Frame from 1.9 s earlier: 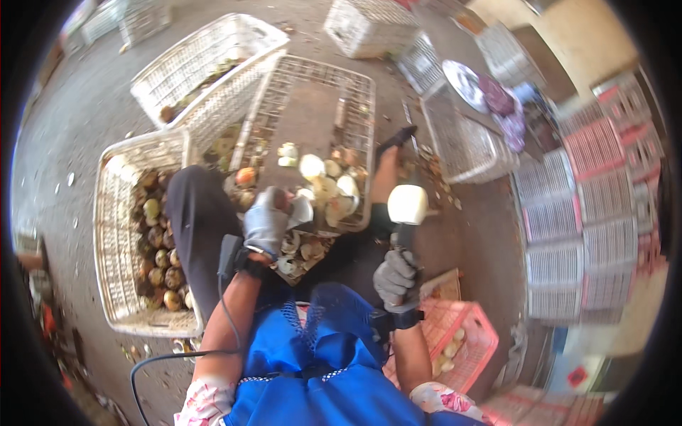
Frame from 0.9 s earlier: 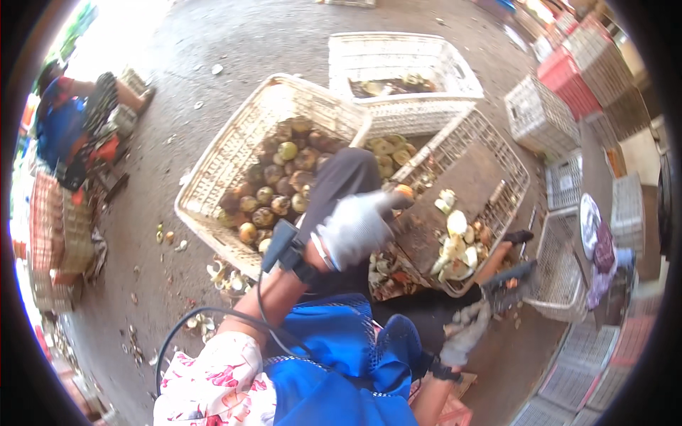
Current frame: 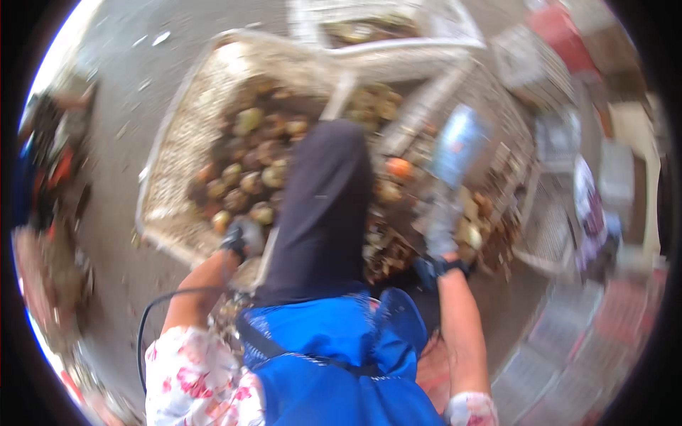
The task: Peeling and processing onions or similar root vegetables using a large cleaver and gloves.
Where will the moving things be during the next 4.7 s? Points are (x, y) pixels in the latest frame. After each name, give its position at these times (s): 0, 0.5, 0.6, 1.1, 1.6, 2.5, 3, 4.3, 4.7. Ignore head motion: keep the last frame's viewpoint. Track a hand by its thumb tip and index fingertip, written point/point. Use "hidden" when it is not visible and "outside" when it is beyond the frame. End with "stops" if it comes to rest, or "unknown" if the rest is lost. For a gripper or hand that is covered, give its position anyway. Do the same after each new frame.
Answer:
large metal cleaver: (458, 145) (435, 129) (446, 135) (451, 200) (441, 206) (456, 221) (414, 248) (439, 228) (438, 245)
round pale onion: hidden (190, 141) (198, 116) (410, 200) (423, 218) (413, 214) (411, 210) (425, 220) (404, 221)
left hand: (257, 239)/(252, 237) (192, 154)/(191, 132) (213, 132)/(208, 103) (401, 226)/(413, 176) (416, 230)/(415, 189) (414, 241)/(415, 193) (407, 240)/(416, 198) (404, 221)/(443, 198) (404, 247)/(410, 198)
right hand: (432, 183)/(434, 183) (409, 163)/(408, 156) (416, 169)/(415, 161) (423, 236)/(415, 235) (416, 244)/(411, 246) (432, 271)/(434, 265) (421, 304)/(434, 282) (421, 273)/(425, 272) (428, 301)/(431, 293)

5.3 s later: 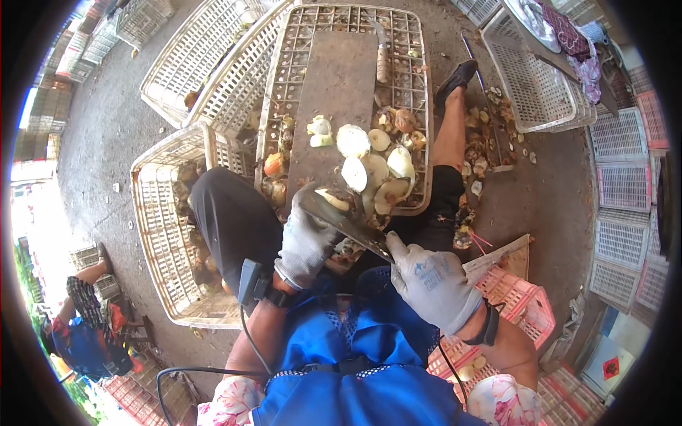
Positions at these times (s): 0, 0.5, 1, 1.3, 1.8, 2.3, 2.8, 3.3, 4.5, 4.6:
large metal cleaver: (341, 220) (343, 170) (356, 199) (393, 178) (341, 186) (327, 180) (317, 175) (329, 181) (399, 194) (400, 196)
round pale onion: (332, 200) (327, 214) (329, 198) (335, 200) (328, 198) (327, 183) (318, 183) (324, 182) (384, 176) (380, 180)
left hand: (346, 230)/(321, 188) (352, 234)/(311, 191) (315, 199)/(311, 184) (320, 202)/(313, 190) (320, 205)/(308, 186) (317, 201)/(311, 166) (313, 196)/(306, 166) (310, 193)/(306, 171) (337, 201)/(318, 173) (329, 200)/(304, 166)
right hand: (393, 269)/(395, 240) (362, 217)/(367, 220) (369, 261)/(371, 251) (382, 252)/(381, 245) (351, 245)/(360, 245) (330, 243)/(342, 228) (328, 241)/(336, 229) (329, 241)/(339, 225) (415, 230)/(404, 243) (415, 234)/(403, 250)

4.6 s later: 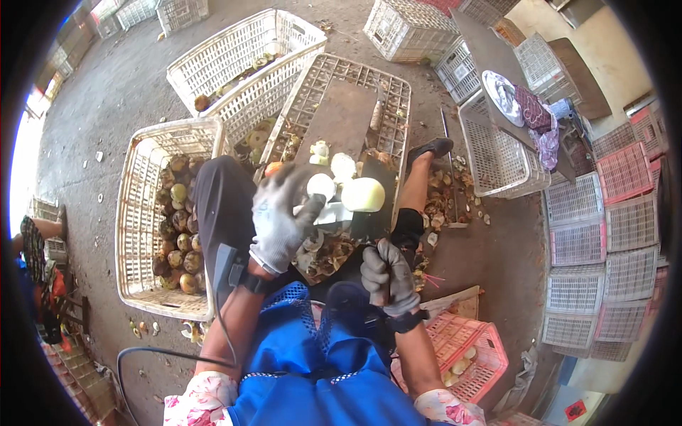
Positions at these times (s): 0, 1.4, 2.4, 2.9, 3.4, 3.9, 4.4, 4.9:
large metal cleaver: (377, 210) (378, 189) (369, 203) (361, 194) (385, 188) (326, 204) (317, 210) (327, 216)
round pale onion: (363, 195) (332, 238) (324, 237) (324, 223) (313, 219) (306, 211) (297, 209) (297, 214)
left hand: (321, 201)/(307, 171) (317, 208)/(343, 213) (318, 222)/(331, 210) (324, 217)/(326, 196) (285, 198)/(323, 195) (278, 193)/(320, 193) (283, 200)/(311, 191) (279, 206)/(317, 189)
right hand: (385, 243)/(374, 254) (363, 245)/(357, 251) (351, 252)/(344, 267) (364, 238)/(363, 267) (363, 250)/(356, 253) (347, 268)/(348, 240) (332, 274)/(334, 252) (334, 280)/(334, 267)

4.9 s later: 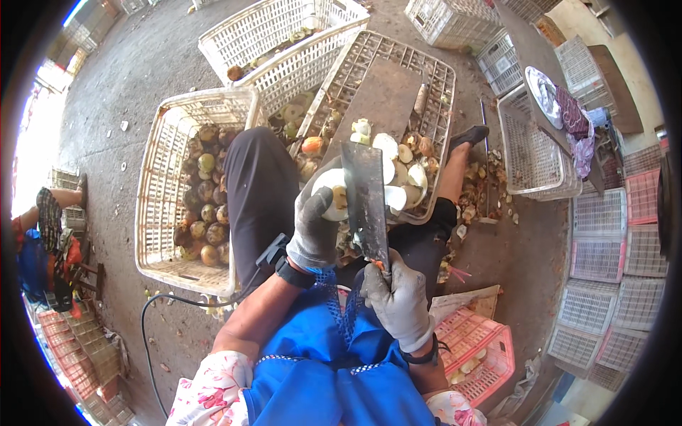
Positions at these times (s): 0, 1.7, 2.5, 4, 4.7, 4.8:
large metal cleaver: (365, 199) (406, 159) (324, 218) (370, 121) (454, 168) (448, 180)
round pale onion: (335, 195) (342, 182) (339, 191) (421, 196) hidden hidden
left hand: (317, 185)/(358, 170) (335, 175)/(345, 156) (353, 200)/(350, 175) (426, 214)/(426, 181) (331, 178)/(340, 166) (327, 163)/(333, 148)
right hand: (367, 267)/(367, 253) (394, 199)/(389, 205) (373, 263)/(369, 225) (356, 165)/(355, 165) (436, 203)/(428, 210) (430, 213)/(422, 218)

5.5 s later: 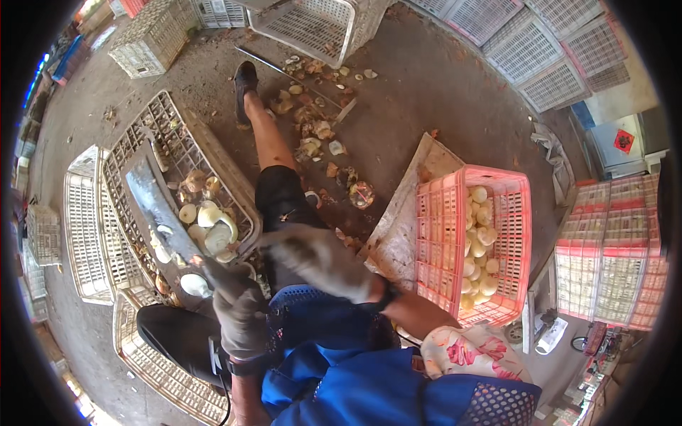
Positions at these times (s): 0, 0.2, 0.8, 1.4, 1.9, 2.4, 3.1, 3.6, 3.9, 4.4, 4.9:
large metal cleaver: (158, 210) (138, 236) (126, 238) (128, 266) (110, 285) (106, 288) (113, 284) (115, 275) (119, 289) (120, 273) (118, 251)
brown onion with pink sticks: (361, 194) (361, 194) (356, 195) (362, 181) (304, 139) (249, 138) (242, 133) (235, 133) stops
left hand: (254, 287)/(241, 260) (231, 283)/(211, 260) (216, 268)/(209, 257) (221, 278)/(211, 271) (215, 291)/(203, 290) (199, 286)/(197, 281) (205, 280)/(200, 278) (206, 277)/(200, 276) (208, 287)/(201, 285) (215, 297)/(200, 290) (230, 302)/(207, 275)
right hand: (273, 257)/(266, 248) (383, 222)/(384, 222) (350, 208)/(363, 183) (368, 198)/(377, 191) (303, 155)/(309, 142) (252, 150)/(247, 130) (251, 150)/(242, 131) (248, 150)/(238, 126) (274, 143)/(266, 116) (286, 114)/(268, 103) (178, 309)/(165, 288)

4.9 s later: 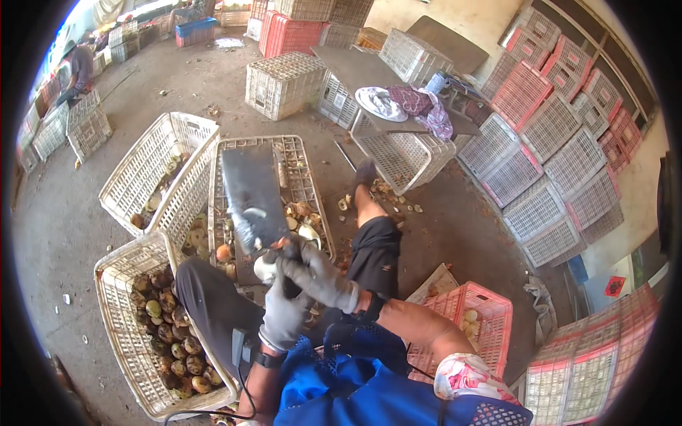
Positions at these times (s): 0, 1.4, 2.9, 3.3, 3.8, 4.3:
large metal cleaver: (254, 199) (255, 177) (259, 179) (277, 168) (265, 172) (230, 193)
left hand: (313, 285)/(299, 264) (458, 258)/(466, 224) (290, 289)/(292, 281) (290, 290)/(292, 281) (305, 232)/(296, 230) (278, 248)/(262, 228)
right hand: (279, 265)/(274, 247) (274, 200)/(269, 203) (276, 202)/(272, 202) (288, 206)/(285, 202) (318, 199)/(310, 201) (314, 224)/(319, 203)

